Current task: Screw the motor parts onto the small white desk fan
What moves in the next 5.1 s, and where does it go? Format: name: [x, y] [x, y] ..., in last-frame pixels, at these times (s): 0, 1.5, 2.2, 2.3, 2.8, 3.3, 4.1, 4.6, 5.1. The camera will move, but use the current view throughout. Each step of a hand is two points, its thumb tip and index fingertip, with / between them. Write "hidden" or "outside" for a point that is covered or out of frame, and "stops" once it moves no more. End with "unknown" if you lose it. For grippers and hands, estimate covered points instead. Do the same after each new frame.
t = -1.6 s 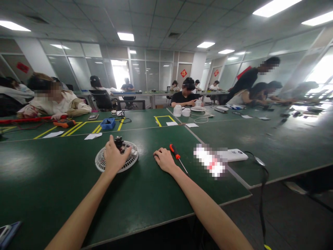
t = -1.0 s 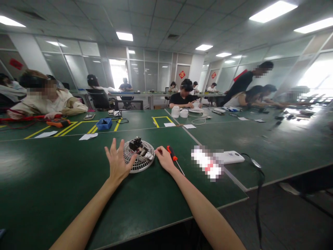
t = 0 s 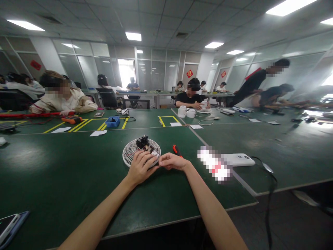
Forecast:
red and black screwdriver: [180, 156] [180, 156] [179, 156] [179, 156] [178, 156] [169, 154] [170, 147] stops
left hand: [156, 164]/[157, 158] [155, 164]/[156, 165] [153, 162]/[154, 162] [152, 161]/[153, 160] [151, 160]/[152, 158] [150, 159]/[151, 158] [148, 157]/[148, 157] stops
right hand: [159, 166]/[161, 166] [154, 163]/[161, 168] [161, 148]/[167, 154] [167, 143]/[171, 150] [175, 152]/[176, 145] [167, 145]/[173, 139] [173, 139]/[180, 143] stops

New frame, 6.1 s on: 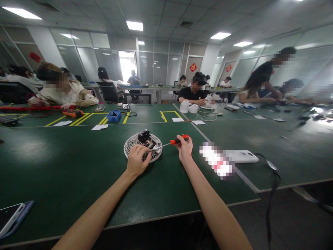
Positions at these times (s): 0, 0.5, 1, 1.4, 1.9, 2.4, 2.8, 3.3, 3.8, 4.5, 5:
red and black screwdriver: [172, 142] [172, 142] [172, 141] [170, 139] [165, 146] [168, 145] [167, 149] [173, 153] [177, 150] stops
left hand: [150, 152]/[150, 152] [150, 152]/[150, 152] [149, 151]/[149, 150] [147, 150]/[146, 149] [140, 143]/[141, 142] [143, 140]/[144, 140] [141, 144]/[145, 141] [146, 151]/[149, 149] [146, 145]/[145, 140] [149, 143]/[148, 142] [150, 143]/[149, 140]
right hand: [177, 134]/[183, 137] [176, 134]/[183, 137] [176, 135]/[182, 135] [175, 134]/[181, 132] [169, 142]/[175, 149] [170, 143]/[175, 150] [168, 146]/[174, 155] [173, 155]/[176, 155] [176, 148]/[177, 155] [176, 147]/[178, 155] [174, 156]/[180, 152]

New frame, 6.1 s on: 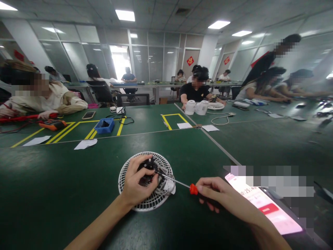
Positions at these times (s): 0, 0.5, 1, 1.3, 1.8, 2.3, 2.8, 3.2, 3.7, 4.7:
right hand: [193, 189]/[195, 194] [192, 195]/[194, 197] [197, 208]/[203, 194] [197, 182]/[195, 186] [195, 187]/[197, 187] [194, 198]/[198, 188] [192, 192]/[196, 189] [191, 190]/[195, 191] [193, 182]/[197, 196] [193, 180]/[197, 196]

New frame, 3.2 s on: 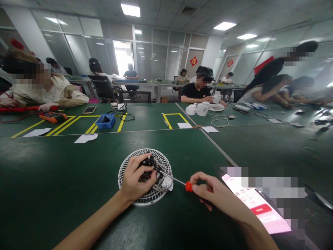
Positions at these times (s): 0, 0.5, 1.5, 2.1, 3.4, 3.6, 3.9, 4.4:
right hand: [189, 188]/[193, 189] [191, 180]/[194, 194] [191, 178]/[194, 193] [195, 182]/[196, 168] [192, 197]/[194, 185] [192, 187]/[192, 187] [192, 181]/[190, 187] [206, 169]/[192, 175]

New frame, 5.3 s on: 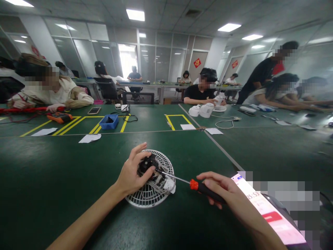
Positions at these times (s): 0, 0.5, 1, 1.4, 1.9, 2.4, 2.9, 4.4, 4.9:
right hand: [202, 178]/[196, 180] [201, 180]/[197, 181] [201, 187]/[202, 179] [201, 176]/[192, 175] [200, 184]/[198, 173] [201, 178]/[196, 178] [201, 180]/[197, 178] [202, 175]/[195, 179] [201, 183]/[201, 177]

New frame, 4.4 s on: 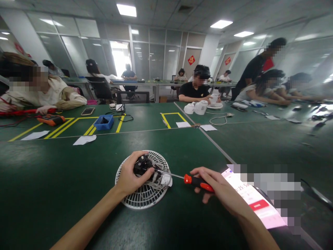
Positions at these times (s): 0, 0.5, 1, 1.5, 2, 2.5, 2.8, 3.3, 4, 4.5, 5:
right hand: [197, 171]/[191, 175] [196, 178]/[196, 173] [197, 178]/[195, 175] [205, 171]/[194, 172] [201, 184]/[196, 174] [197, 175]/[191, 172] [198, 177]/[197, 162] [198, 171]/[192, 164] [195, 185]/[194, 172] [195, 177]/[193, 171] [196, 171]/[189, 173]

